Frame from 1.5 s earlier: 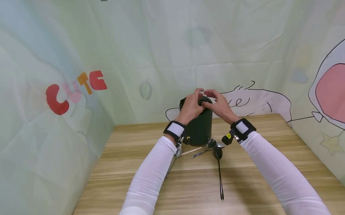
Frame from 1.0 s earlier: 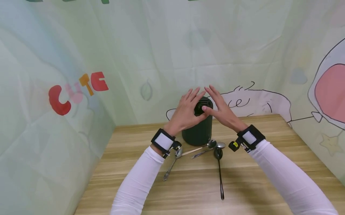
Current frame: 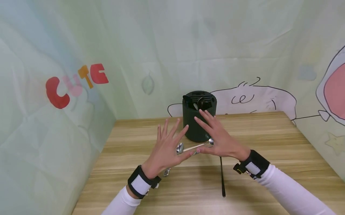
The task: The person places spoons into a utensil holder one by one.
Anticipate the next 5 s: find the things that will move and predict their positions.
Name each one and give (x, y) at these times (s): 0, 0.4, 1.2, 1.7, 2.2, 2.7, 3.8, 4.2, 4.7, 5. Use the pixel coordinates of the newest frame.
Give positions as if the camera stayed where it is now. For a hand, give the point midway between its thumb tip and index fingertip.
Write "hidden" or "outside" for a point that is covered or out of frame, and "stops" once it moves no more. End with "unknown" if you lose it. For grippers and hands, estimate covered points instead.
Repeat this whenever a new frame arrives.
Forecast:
short silver spoon with ornate handle: (178, 153) (178, 153) (174, 159) (172, 161) (170, 158) (169, 153) (176, 148) (183, 142) (195, 123) (198, 110)
left hand: (184, 139) (174, 149) (162, 158) (163, 163) (164, 162) (165, 158) (172, 155) (179, 142) (189, 121) (193, 108)
right hand: (190, 134) (176, 148) (168, 155) (169, 158) (167, 156) (165, 147) (172, 141) (178, 136) (190, 115) (193, 103)

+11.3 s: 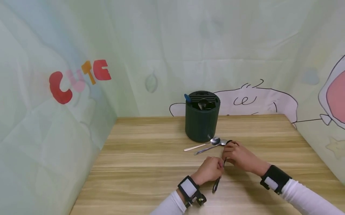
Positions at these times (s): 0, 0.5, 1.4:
long black spoon: (223, 165) (220, 151) (213, 135)
left hand: (215, 168) (213, 155) (207, 139)
right hand: (218, 159) (223, 130) (207, 127)

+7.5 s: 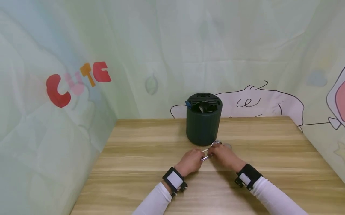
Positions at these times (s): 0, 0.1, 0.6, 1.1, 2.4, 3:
silver spoon with tapered handle: (208, 156) (208, 157) (210, 154) (216, 137) (214, 136) (217, 123)
left hand: (195, 160) (195, 160) (196, 160) (197, 150) (204, 145) (208, 129)
right hand: (204, 154) (204, 154) (205, 152) (209, 129) (208, 132) (210, 116)

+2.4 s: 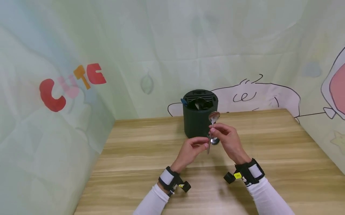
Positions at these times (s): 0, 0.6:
silver spoon with tapered handle: (211, 133) (212, 120)
left hand: (201, 142) (204, 125)
right hand: (204, 128) (206, 113)

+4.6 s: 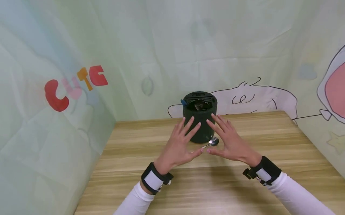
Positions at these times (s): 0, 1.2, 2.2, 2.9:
round silver spoon with pale flat handle: (204, 147) (202, 148) (203, 156) (203, 157)
right hand: (201, 136) (196, 148) (199, 154) (201, 154)

